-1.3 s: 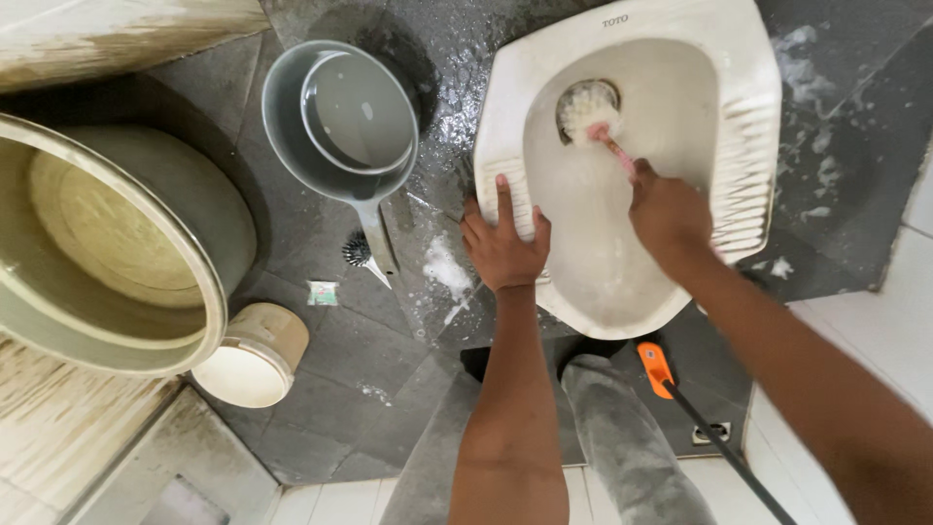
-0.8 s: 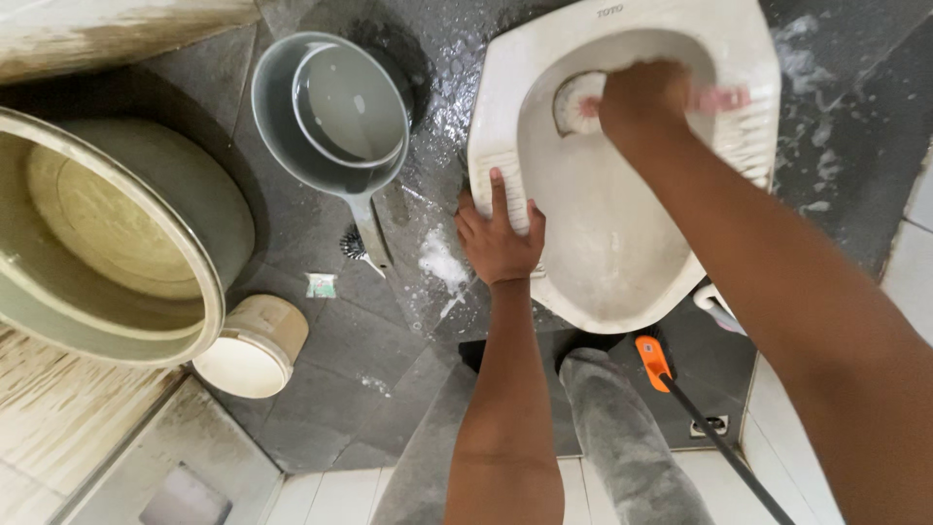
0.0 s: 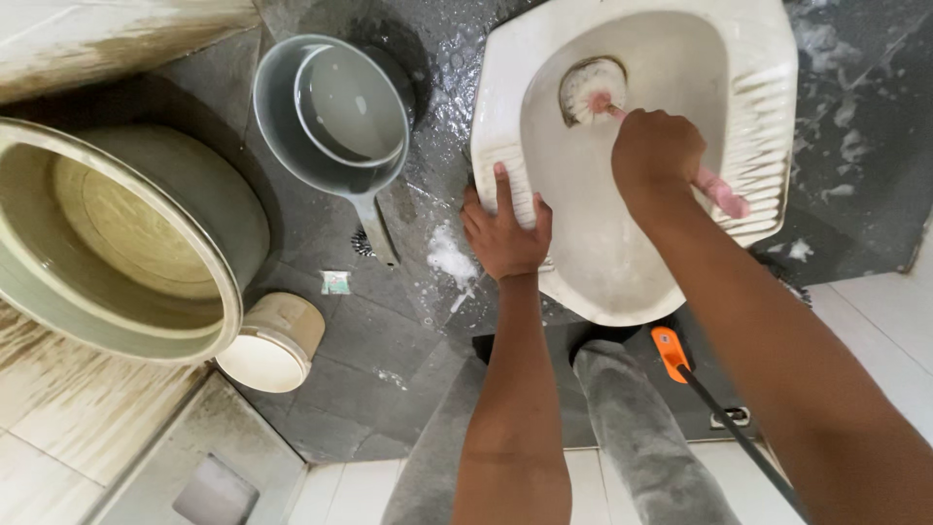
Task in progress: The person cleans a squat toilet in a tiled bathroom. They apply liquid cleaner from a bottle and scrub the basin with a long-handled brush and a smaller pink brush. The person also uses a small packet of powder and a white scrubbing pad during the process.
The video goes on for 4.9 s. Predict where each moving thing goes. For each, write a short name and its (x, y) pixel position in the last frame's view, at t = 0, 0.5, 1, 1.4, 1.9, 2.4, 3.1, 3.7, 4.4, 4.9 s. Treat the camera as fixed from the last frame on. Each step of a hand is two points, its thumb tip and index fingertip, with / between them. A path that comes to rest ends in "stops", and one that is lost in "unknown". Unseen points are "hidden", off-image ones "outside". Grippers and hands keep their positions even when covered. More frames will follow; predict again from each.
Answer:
pink toilet brush with white bristles: (641, 134) (640, 143) (628, 122) (621, 145) (611, 165) (607, 173) (633, 172) (641, 161) (644, 169) (659, 174)
left hand: (538, 197)/(502, 165) (537, 198)/(498, 166) (532, 193)/(494, 162) (531, 188)/(494, 155) (529, 190)/(492, 155) (529, 188)/(493, 152) (535, 185)/(500, 149) (546, 201)/(505, 154) (556, 202)/(515, 153) (563, 202)/(517, 155)
right hand: (640, 144)/(645, 142) (638, 146)/(642, 148) (625, 130)/(637, 142) (627, 146)/(615, 156) (615, 169)/(598, 166) (603, 164)/(589, 164) (649, 219)/(667, 205) (661, 186)/(650, 189) (653, 209)/(659, 191) (683, 204)/(675, 198)

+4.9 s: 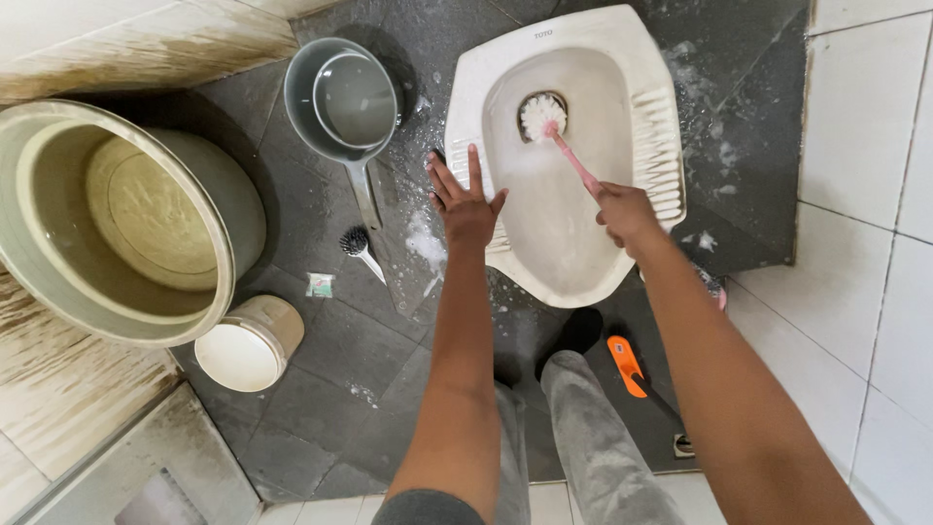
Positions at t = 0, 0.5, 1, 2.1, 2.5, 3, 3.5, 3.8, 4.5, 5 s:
pink toilet brush with white bristles: (580, 169) (581, 167) (565, 154) (582, 142) (555, 164) (587, 139) (542, 157) (580, 131) (548, 151) (579, 138)
right hand: (599, 190)/(594, 190) (602, 183)/(587, 186) (577, 178)/(583, 174) (602, 153)/(609, 157) (558, 199)/(569, 183) (606, 149)/(617, 158) (518, 202)/(539, 187) (591, 135)/(606, 132) (550, 170)/(552, 165) (598, 151)/(611, 154)

